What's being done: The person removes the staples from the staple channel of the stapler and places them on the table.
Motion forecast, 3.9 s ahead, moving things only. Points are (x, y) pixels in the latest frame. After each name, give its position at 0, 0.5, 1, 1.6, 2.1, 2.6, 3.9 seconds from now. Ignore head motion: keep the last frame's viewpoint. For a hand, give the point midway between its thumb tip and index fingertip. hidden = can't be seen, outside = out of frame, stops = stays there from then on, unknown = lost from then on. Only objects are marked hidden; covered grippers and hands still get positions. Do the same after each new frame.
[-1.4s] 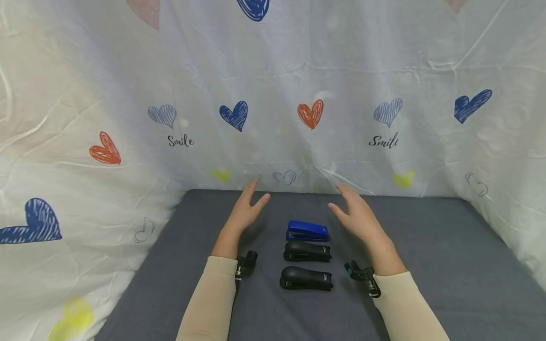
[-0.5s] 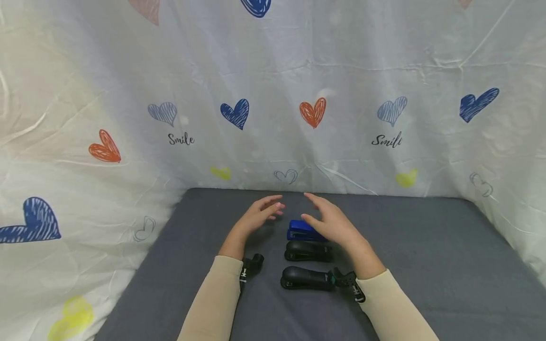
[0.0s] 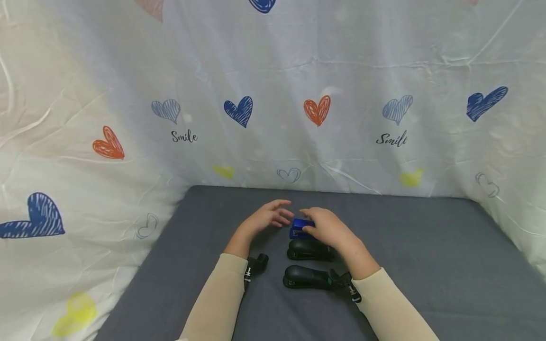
blue stapler: (301, 228) (303, 225) (304, 225) (310, 227) (313, 229) (316, 231) (323, 231)
left hand: (285, 209) (296, 230) stops
right hand: (299, 221) (302, 226) (303, 226) (308, 221) (315, 215) (323, 211) (357, 216)

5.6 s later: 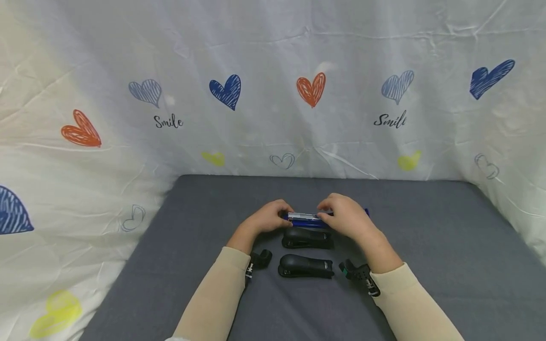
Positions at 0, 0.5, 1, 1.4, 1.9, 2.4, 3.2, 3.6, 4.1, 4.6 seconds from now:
blue stapler: (311, 221) (307, 221) (306, 222) (306, 223) (305, 222) (314, 221) (321, 221) stops
silver strip of staples: hidden hidden hidden (308, 215) (307, 215) (311, 207) (335, 193) (353, 192) (374, 197) (385, 209)
right hand: (316, 214) (311, 223) (308, 218) (306, 214) (306, 213) (315, 206) (340, 194) (357, 192) (378, 196) (387, 209)

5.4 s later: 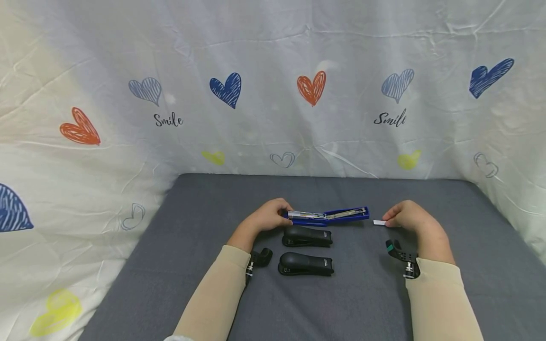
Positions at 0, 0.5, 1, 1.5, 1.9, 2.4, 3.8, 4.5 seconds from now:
blue stapler: (322, 220) (322, 220) (322, 220) (321, 219) (315, 220) (303, 220) (340, 215) (312, 219)
right hand: (385, 225) (383, 212) (367, 190) (337, 189) (313, 205) (303, 216) (295, 211) (301, 206)

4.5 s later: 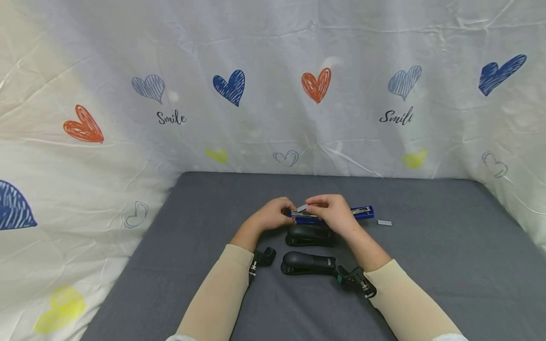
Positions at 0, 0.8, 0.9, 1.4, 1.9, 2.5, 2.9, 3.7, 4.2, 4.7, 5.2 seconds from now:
silver strip of staples: (302, 207) (315, 195) (318, 194) (331, 187) (346, 185) (366, 187) (381, 190) (411, 203) (415, 215) (407, 224) (407, 224)
right hand: (305, 205) (318, 193) (320, 192) (334, 187) (348, 186) (369, 187) (384, 188) (415, 201) (420, 215) (413, 224) (412, 223)

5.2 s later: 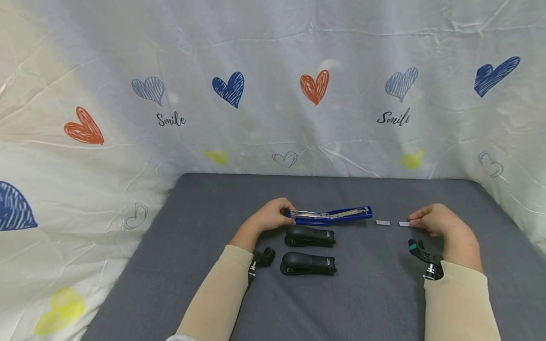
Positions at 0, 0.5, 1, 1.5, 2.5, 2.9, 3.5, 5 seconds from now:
blue stapler: (324, 219) (324, 219) (323, 220) (324, 219) (316, 217) (339, 216) (334, 217) (326, 221)
black stapler: (309, 237) (309, 237) (309, 237) (309, 237) (309, 237) (309, 237) (294, 237) (306, 234)
left hand: (294, 219) (294, 220) (294, 219) (294, 219) (294, 219) (294, 218) (295, 216) (289, 243)
right hand: (410, 223) (403, 205) (383, 190) (357, 192) (313, 215) (295, 229) (293, 233) (295, 228)

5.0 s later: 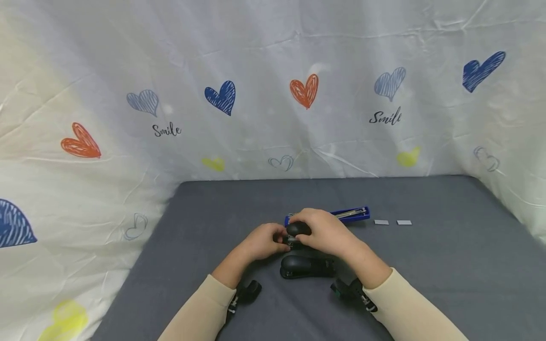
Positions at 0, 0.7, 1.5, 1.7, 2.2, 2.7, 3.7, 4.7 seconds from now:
black stapler: (299, 236) (311, 241) (319, 242) (320, 242) (323, 242) (322, 242) (317, 242) (304, 242)
right hand: (292, 231) (316, 219) (343, 220) (350, 222) (364, 233) (361, 232) (317, 230) (311, 246)

